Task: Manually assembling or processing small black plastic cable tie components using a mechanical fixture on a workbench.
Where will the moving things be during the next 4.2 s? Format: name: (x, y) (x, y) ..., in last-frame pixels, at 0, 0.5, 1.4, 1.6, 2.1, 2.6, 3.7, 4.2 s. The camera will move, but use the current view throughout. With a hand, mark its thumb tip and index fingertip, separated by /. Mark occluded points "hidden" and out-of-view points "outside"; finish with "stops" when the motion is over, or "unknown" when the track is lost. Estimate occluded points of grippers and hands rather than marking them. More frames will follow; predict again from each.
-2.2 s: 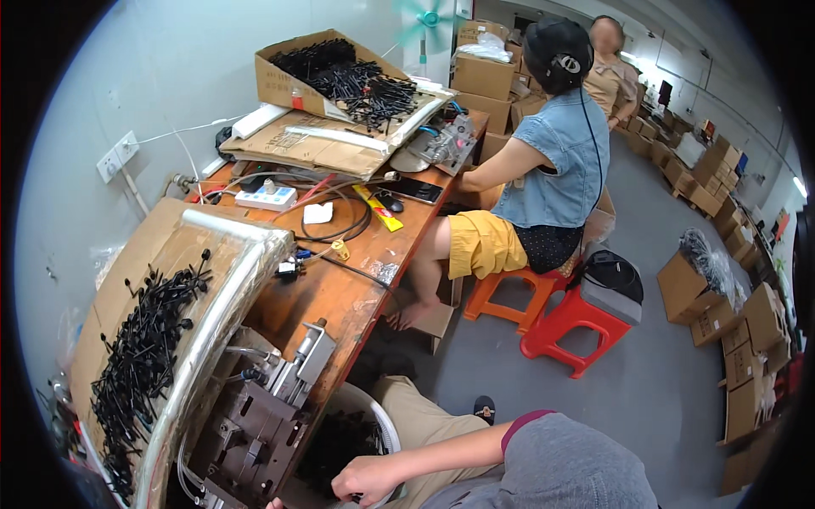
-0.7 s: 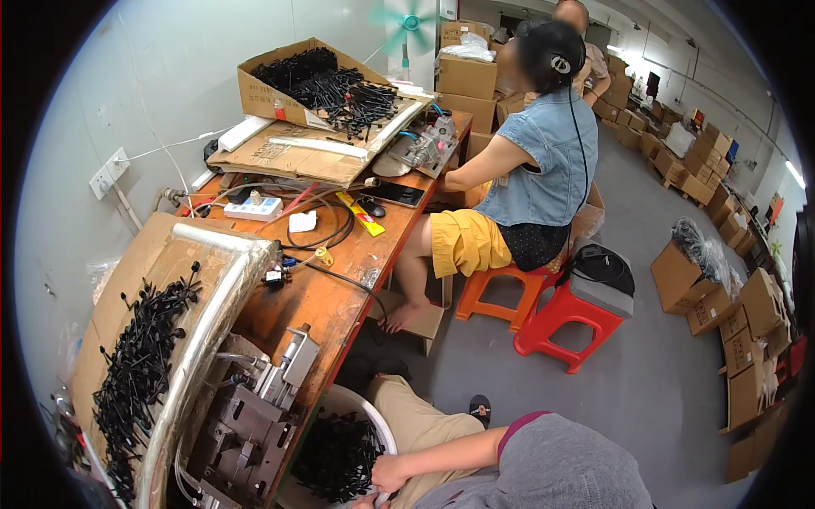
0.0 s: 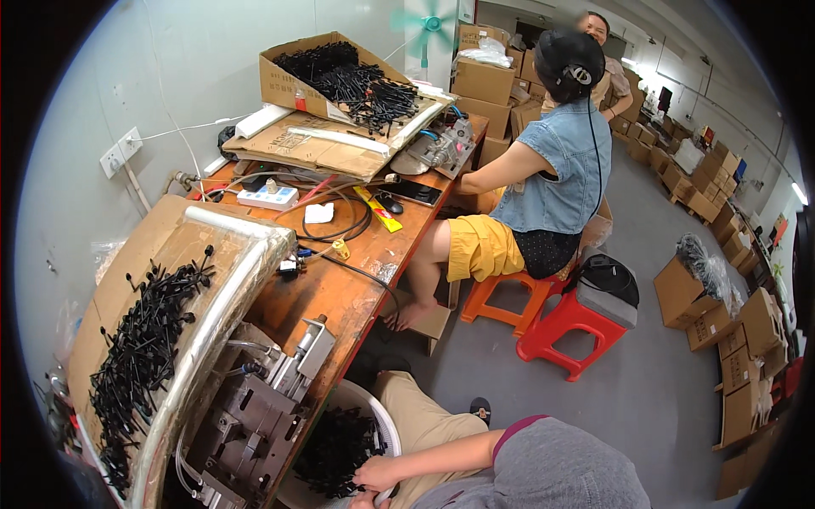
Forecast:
left hand: (386, 500)/(376, 493) (387, 502)/(377, 494) (378, 494)/(357, 485) (367, 498)/(350, 488) (339, 507)/(334, 499) (384, 500)/(391, 492) (393, 493)/(389, 500) (386, 495)/(384, 497)
right hand: (370, 489)/(363, 483) (378, 487)/(375, 482) (348, 502)/(336, 503) (344, 506)/(333, 506) outside outside (156, 337)/(146, 323) (145, 367)/(122, 353)

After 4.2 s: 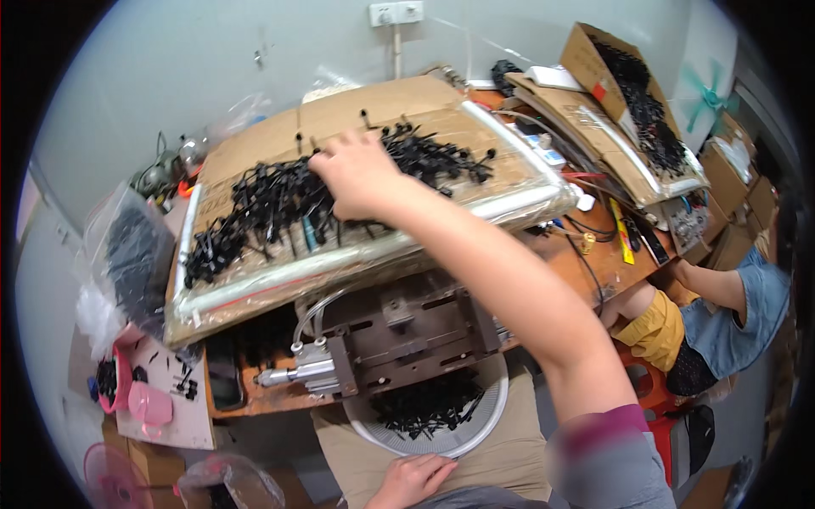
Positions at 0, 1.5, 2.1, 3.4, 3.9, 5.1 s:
bunch of black plastic parts: hidden (287, 169) (305, 146) (389, 98) (395, 137) (441, 421)
left hand: (456, 466)/(451, 466) (447, 464)/(444, 461) (443, 464)/(441, 461) (444, 462)/(442, 459) (417, 448)/(419, 445) (414, 431)/(413, 412)
right hand: (342, 197)/(324, 167) (302, 210)/(297, 204) (314, 163)/(307, 160) (383, 96)/(390, 93) (378, 136)/(387, 134) (424, 422)/(421, 411)

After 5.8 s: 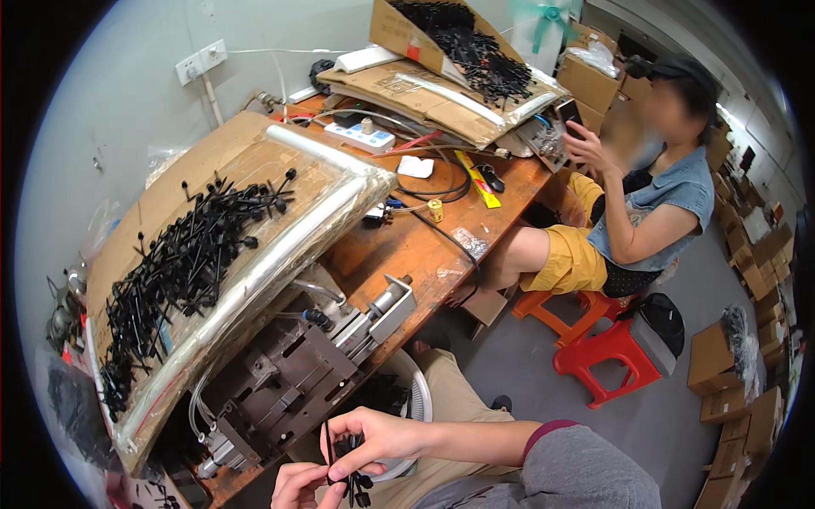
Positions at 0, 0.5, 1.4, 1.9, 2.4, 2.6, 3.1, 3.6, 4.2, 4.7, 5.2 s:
bunch of black plastic parts: (350, 471) (364, 467) (361, 453) (376, 442) (369, 441) (369, 432) (362, 423) (350, 438) (307, 459) (287, 463) (290, 472)
black plastic stem part: hidden hidden (292, 421) (284, 394) (282, 394) (289, 404) hidden hidden hidden hidden hidden
black plastic stem part: hidden hidden hidden hidden hidden hidden hidden hidden (308, 396) (294, 391) (289, 393)
left hand: (336, 481)/(323, 470) (372, 497)/(347, 479) (345, 455)/(322, 445) (332, 426)/(313, 422) (329, 427)/(313, 422) (343, 446)/(314, 419) (370, 454)/(336, 412) (360, 454)/(336, 420) (316, 465)/(314, 450) (288, 472)/(300, 464) (288, 476)/(300, 472)
right hand: (335, 473)/(333, 462) (357, 483)/(345, 464) (359, 457)/(351, 442) (372, 442)/(368, 429) (366, 438)/(365, 424) (364, 426)/(363, 412) (355, 434)/(349, 415) (360, 423)/(345, 405) (342, 417)/(329, 410) (328, 430)/(311, 416) (328, 431)/(312, 419)

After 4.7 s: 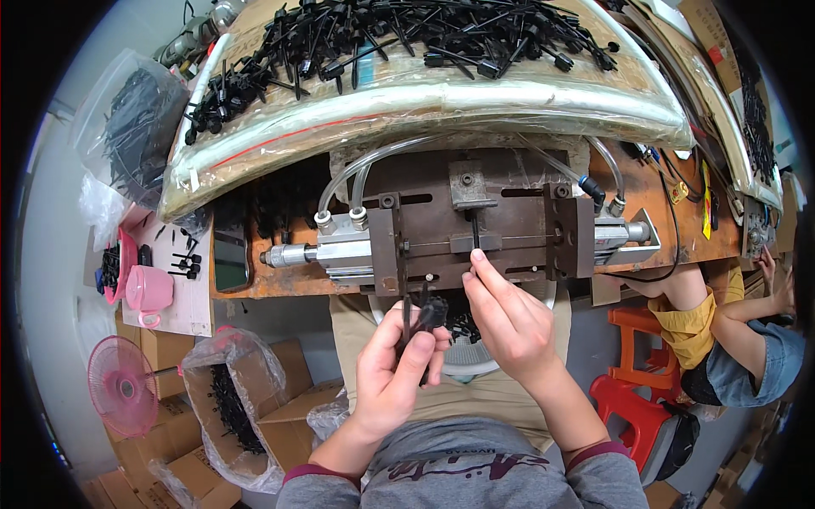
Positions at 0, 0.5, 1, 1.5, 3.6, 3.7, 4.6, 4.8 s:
bunch of black plastic parts: (423, 321) (420, 335) (465, 379) (393, 323) (421, 322) (425, 322) hidden hidden
black plastic stem part: hidden hidden (490, 372) (476, 237) hidden hidden hidden hidden
left hand: (422, 335)/(436, 329) (420, 342)/(428, 339) (449, 350)/(452, 336) (403, 335)/(423, 346) (425, 330)/(452, 326) (431, 328)/(458, 322) (434, 327)/(456, 321) (431, 321)/(456, 324)
right hand: (477, 305)/(477, 278) (480, 307)/(478, 283) (503, 387)/(496, 350) (479, 309)/(486, 292) (458, 376)/(451, 356) (460, 378)/(451, 357) (476, 408)/(473, 390) (474, 408)/(471, 391)

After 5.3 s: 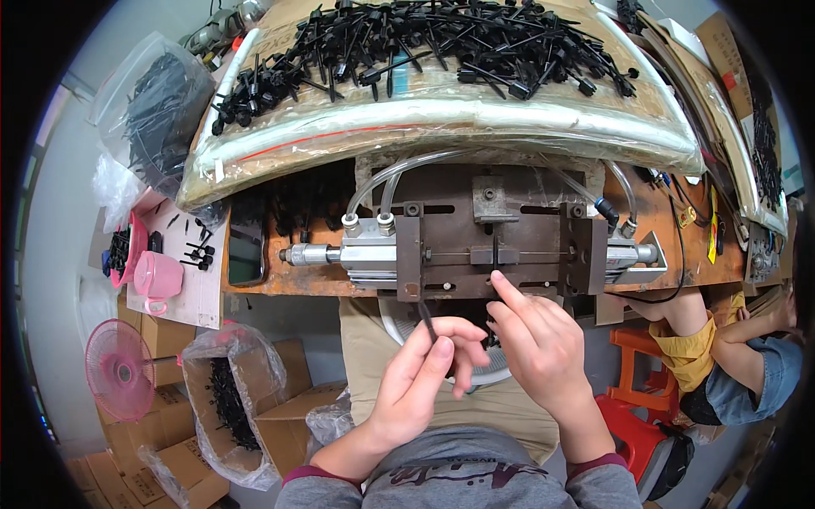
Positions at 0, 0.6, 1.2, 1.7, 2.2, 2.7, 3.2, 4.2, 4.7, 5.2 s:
black plastic stem part: (432, 333) (450, 339) (433, 346) (502, 373) (529, 367) (532, 371) (537, 369) (532, 369) (529, 369) (537, 356)
left hand: (447, 341)/(478, 326) (451, 370)/(447, 304) (439, 375)/(438, 349) (488, 407)/(491, 378) (504, 419)/(518, 396) (505, 416)/(522, 397) (507, 416)/(522, 400) (509, 416)/(520, 396) (505, 416)/(518, 395) (505, 404)/(524, 386)
right hand: (504, 329)/(505, 307) (487, 331)/(493, 312) (476, 347)/(479, 330) (537, 332)/(515, 321) (555, 330)/(532, 331) (575, 321)/(563, 327) (569, 324)/(556, 331) (558, 333)/(546, 339) (554, 333)/(545, 340) (561, 330)/(540, 334)

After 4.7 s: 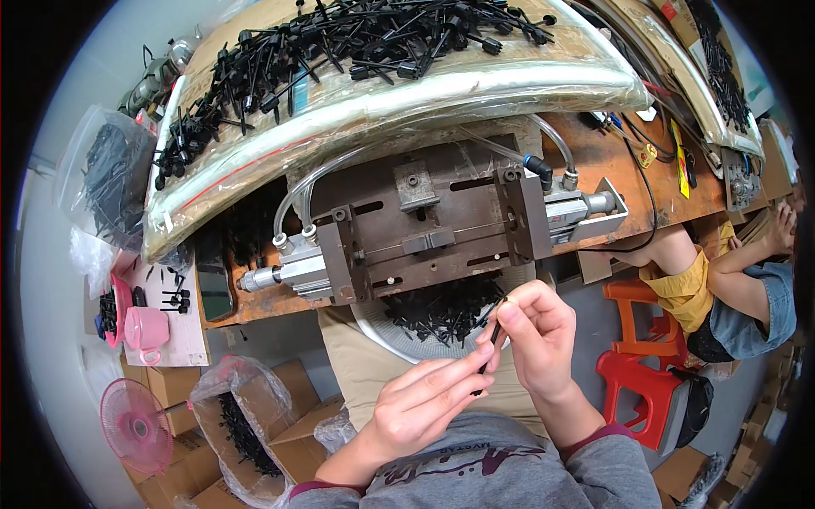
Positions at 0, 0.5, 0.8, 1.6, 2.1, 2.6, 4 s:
black plastic stem part: (490, 347) (496, 332) (493, 339) (484, 327) (429, 235) (429, 232) hidden
left hand: (480, 398)/(485, 375) (477, 386)/(488, 366) (482, 394)/(488, 370) (470, 384)/(474, 363) (446, 304)/(443, 285) (445, 299)/(444, 284) unknown
right hand: (506, 306)/(500, 314) (515, 302)/(495, 309) (516, 304)/(490, 310) (480, 331)/(468, 330) (479, 342)/(470, 336) (465, 353)/(457, 348) (443, 379)/(437, 371)

